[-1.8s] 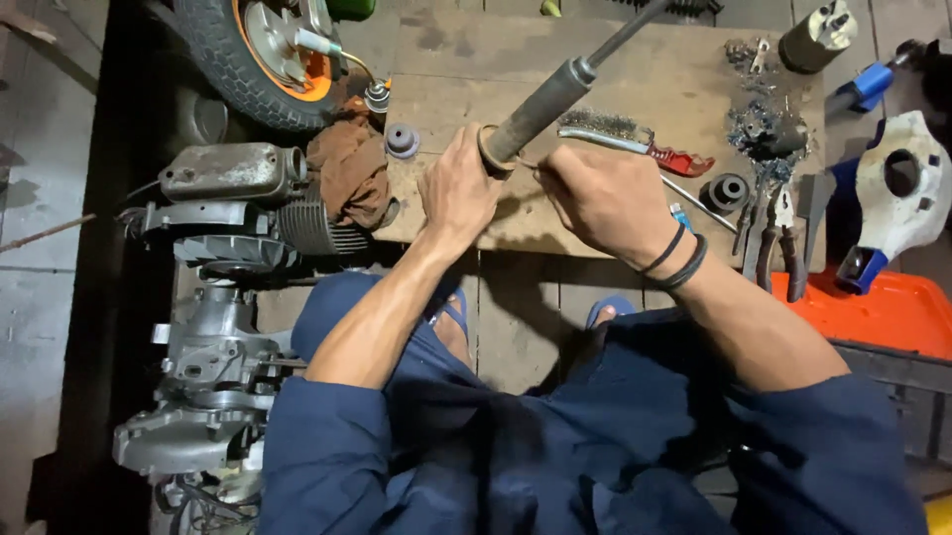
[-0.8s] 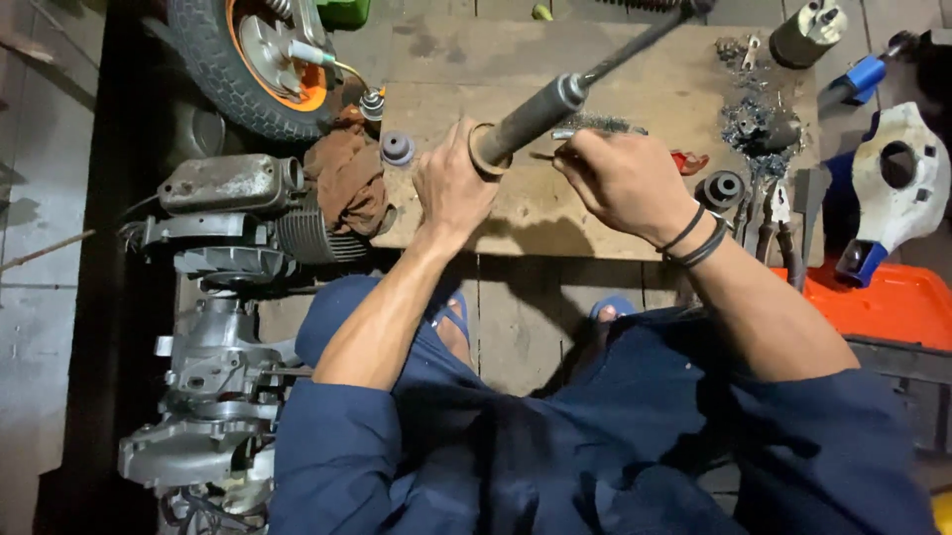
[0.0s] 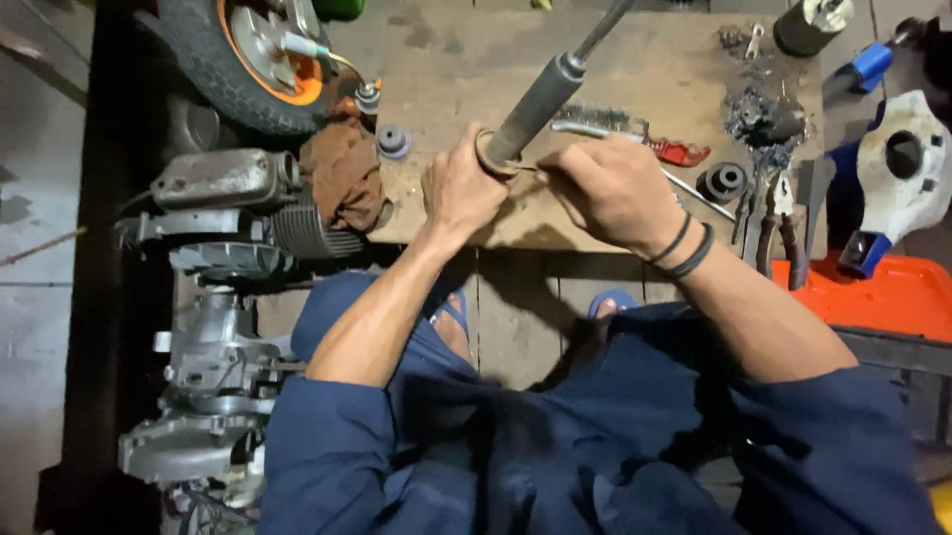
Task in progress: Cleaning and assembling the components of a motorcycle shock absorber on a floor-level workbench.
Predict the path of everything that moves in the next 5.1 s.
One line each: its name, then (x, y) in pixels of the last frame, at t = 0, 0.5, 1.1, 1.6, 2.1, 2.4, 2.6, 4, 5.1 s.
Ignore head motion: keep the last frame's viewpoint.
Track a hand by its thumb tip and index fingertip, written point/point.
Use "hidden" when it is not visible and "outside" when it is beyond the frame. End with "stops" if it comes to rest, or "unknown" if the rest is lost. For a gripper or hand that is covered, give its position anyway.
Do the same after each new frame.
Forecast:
grey shock absorber damper with rod: (549, 91) (554, 110) (557, 115) (577, 107) (556, 102) (549, 108) (553, 118) (561, 121) (564, 139)
left hand: (519, 167)/(492, 145) (519, 163)/(491, 147) (522, 168)/(493, 144) (515, 168)/(496, 141) (510, 159)/(489, 139) (510, 158)/(486, 142) (514, 156)/(489, 143) (514, 163)/(495, 143) (524, 188)/(509, 159)
right hand: (547, 168)/(551, 165) (537, 176)/(546, 175) (541, 174)/(554, 173) (529, 171)/(545, 177) (538, 162)/(551, 163) (546, 162)/(558, 164) (535, 170)/(544, 173) (553, 161)/(566, 178) (572, 174)/(584, 174)

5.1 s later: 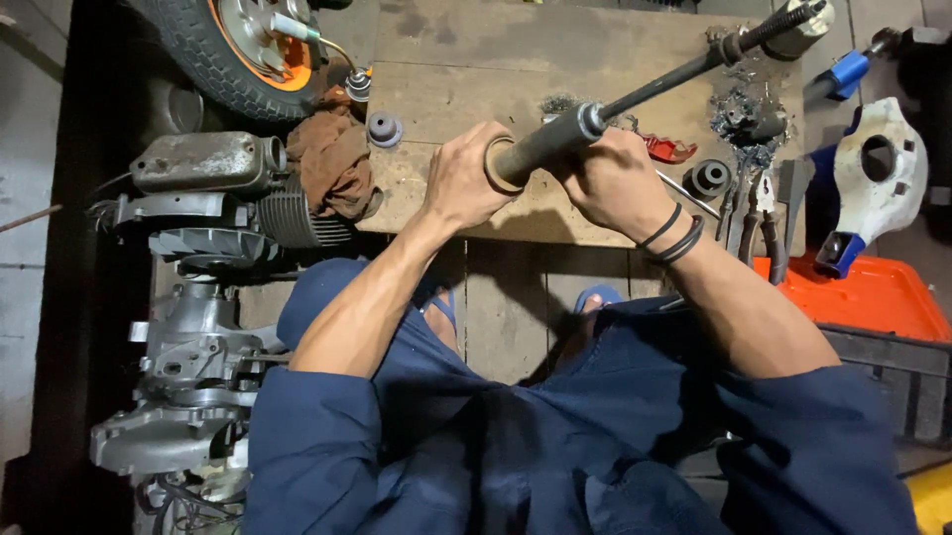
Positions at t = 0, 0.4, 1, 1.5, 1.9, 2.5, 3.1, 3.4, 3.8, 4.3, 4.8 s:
grey shock absorber damper with rod: (565, 132) (563, 111) (583, 130) (584, 131) (578, 101) (560, 92) (573, 95) (564, 101) (571, 97) (573, 107) (566, 110)
right hand: (573, 168)/(585, 168) (568, 153)/(583, 156) (578, 166)/(597, 177) (567, 174)/(565, 177) (550, 168)/(555, 166) (559, 171)/(561, 162) (549, 176)/(554, 173) (549, 169)/(557, 170) (544, 185)/(565, 177) (547, 182)/(557, 178) (545, 191)/(563, 175)

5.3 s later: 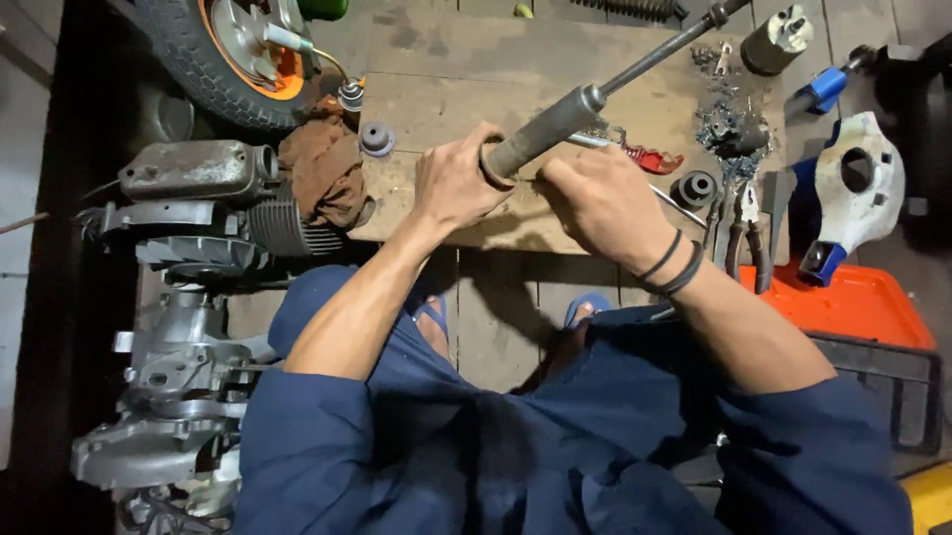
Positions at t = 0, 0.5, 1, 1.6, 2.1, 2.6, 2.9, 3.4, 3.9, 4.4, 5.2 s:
grey shock absorber damper with rod: (565, 114) (564, 118) (559, 108) (561, 108) (560, 112) (553, 108) (541, 92) (570, 126) (581, 129) (574, 119) (563, 117)
thin metal scraping tool: (531, 178) (528, 179) (524, 171) (515, 174) (534, 175) (546, 161) (529, 162) (514, 158) (511, 160) (508, 162) (499, 168)
left hand: (515, 181)/(497, 145) (514, 184)/(498, 146) (516, 183)/(497, 145) (512, 184)/(501, 145) (512, 181)/(494, 144) (517, 174)/(493, 135) (493, 170)/(480, 127) (501, 167)/(491, 145) (498, 164)/(495, 141) (500, 160)/(490, 135) (498, 164)/(483, 139)
right hand: (538, 181)/(547, 182) (534, 183)/(547, 184) (530, 175)/(545, 183) (524, 177)/(543, 179) (537, 178)/(551, 184) (558, 169)/(559, 159) (550, 163)/(540, 154) (536, 165)/(526, 158) (518, 168)/(533, 172) (514, 174)/(530, 174) (513, 181)/(523, 183)

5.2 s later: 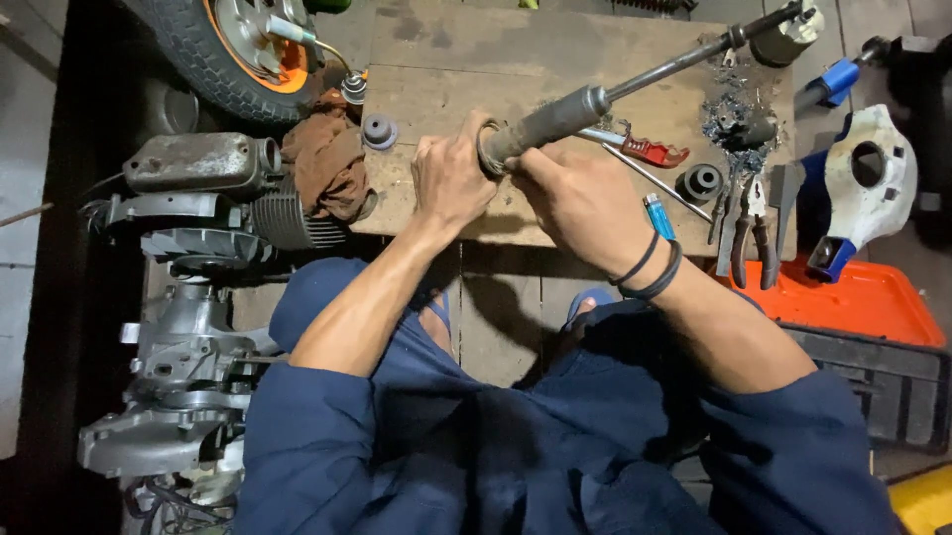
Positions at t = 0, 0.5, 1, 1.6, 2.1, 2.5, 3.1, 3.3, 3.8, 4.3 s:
grey shock absorber damper with rod: (568, 113) (561, 106) (555, 106) (563, 106) (561, 112) (574, 108) (559, 95) (562, 101) (567, 111) (568, 112)
thin metal scraping tool: (503, 163) (508, 159) (499, 165) (505, 164) (507, 163) (513, 134) (507, 142) (501, 146) (499, 154) (496, 160)
left hand: (502, 160)/(487, 135) (498, 156)/(484, 133) (499, 155)/(487, 125) (501, 158)/(491, 127) (496, 157)/(489, 126) (495, 152)/(491, 125) (501, 150)/(484, 116) (500, 153)/(485, 120) (504, 141)/(491, 111) (497, 149)/(484, 118)
right hand: (516, 177)/(526, 179) (519, 166)/(526, 169) (512, 167)/(522, 170) (518, 163)/(528, 171) (515, 171)/(528, 171) (529, 155)/(540, 157) (511, 167)/(525, 167) (516, 159)/(524, 163) (516, 167)/(519, 160) (514, 173)/(515, 172)

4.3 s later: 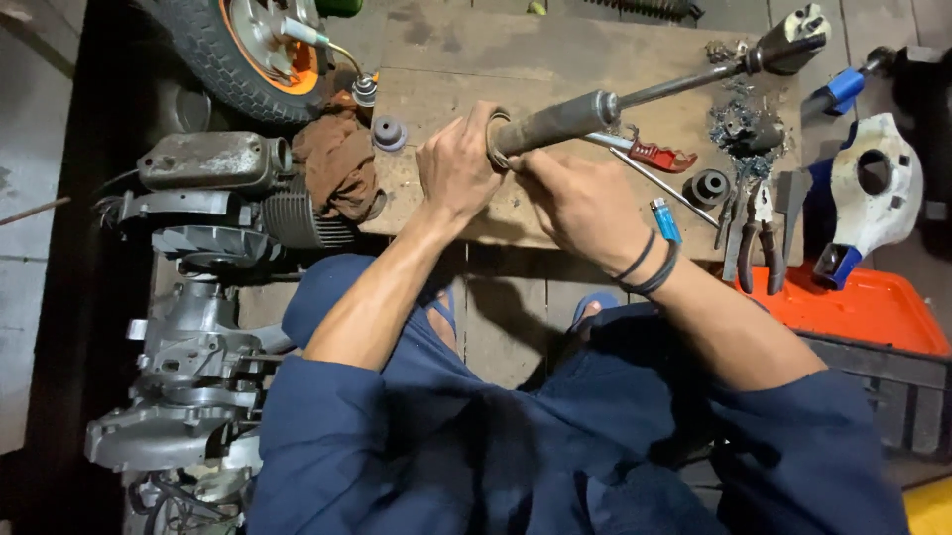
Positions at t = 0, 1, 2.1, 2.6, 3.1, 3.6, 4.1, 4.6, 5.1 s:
grey shock absorber damper with rod: (579, 116) (567, 102) (564, 98) (566, 98) (570, 102) (563, 91) stops
thin metal scraping tool: (509, 160) (515, 154) (543, 153) (526, 166) (516, 155) (515, 150) (514, 161) stops
left hand: (508, 151)/(496, 120) (500, 137)/(491, 104) (518, 157)/(496, 133) (511, 160)/(497, 134) (509, 161)/(497, 134) (510, 156)/(489, 132) (510, 158)/(488, 140) (509, 157)/(488, 137) (518, 164)/(495, 140)
right hand: (526, 173)/(527, 172) (535, 172)/(529, 158) (562, 159)/(553, 149) (542, 171)/(543, 168) (525, 164)/(539, 169) (534, 159)/(538, 161) (540, 162)/(542, 170) stops

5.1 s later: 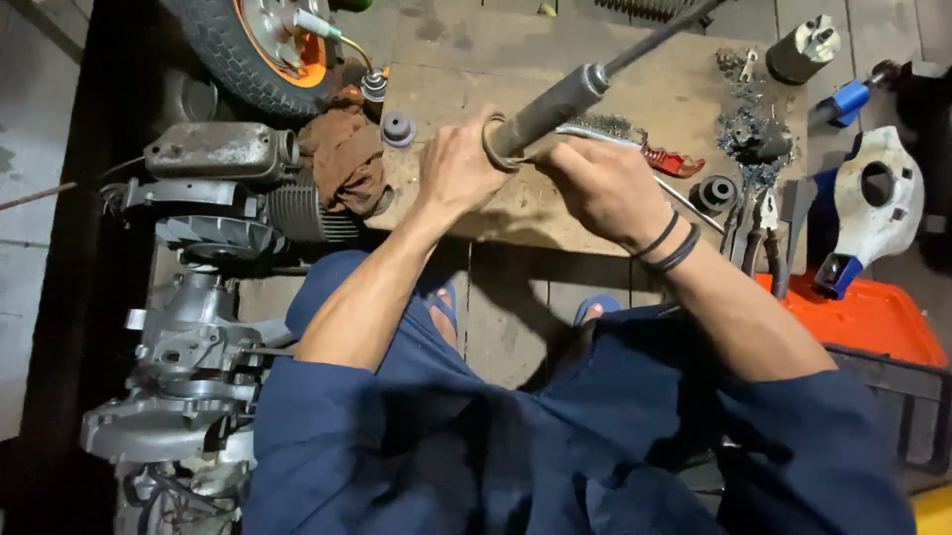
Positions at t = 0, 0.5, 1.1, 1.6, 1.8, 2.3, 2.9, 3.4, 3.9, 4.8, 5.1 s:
thin metal scraping tool: (524, 159) (533, 165) (519, 168) (528, 157) (526, 161) (529, 159) (522, 157) (530, 164) (532, 167) (543, 165) (547, 152)
left hand: (521, 166)/(498, 142) (518, 167)/(500, 149) (512, 167)/(498, 153) (514, 164)/(493, 148) (512, 164)/(493, 146) (512, 159)/(495, 145) (514, 164)/(496, 144) (516, 164)/(498, 145) (513, 169)/(497, 146) (511, 162)/(490, 139) (509, 154)/(492, 115)
right hand: (546, 166)/(545, 173) (548, 167)/(546, 167) (536, 167)/(538, 173) (544, 164)/(554, 178) (546, 159)/(549, 169) (545, 155)/(542, 155) (543, 161)/(546, 170) (543, 158)/(545, 164) (543, 165)/(548, 171) (560, 163)/(557, 157) (567, 156)/(563, 141)

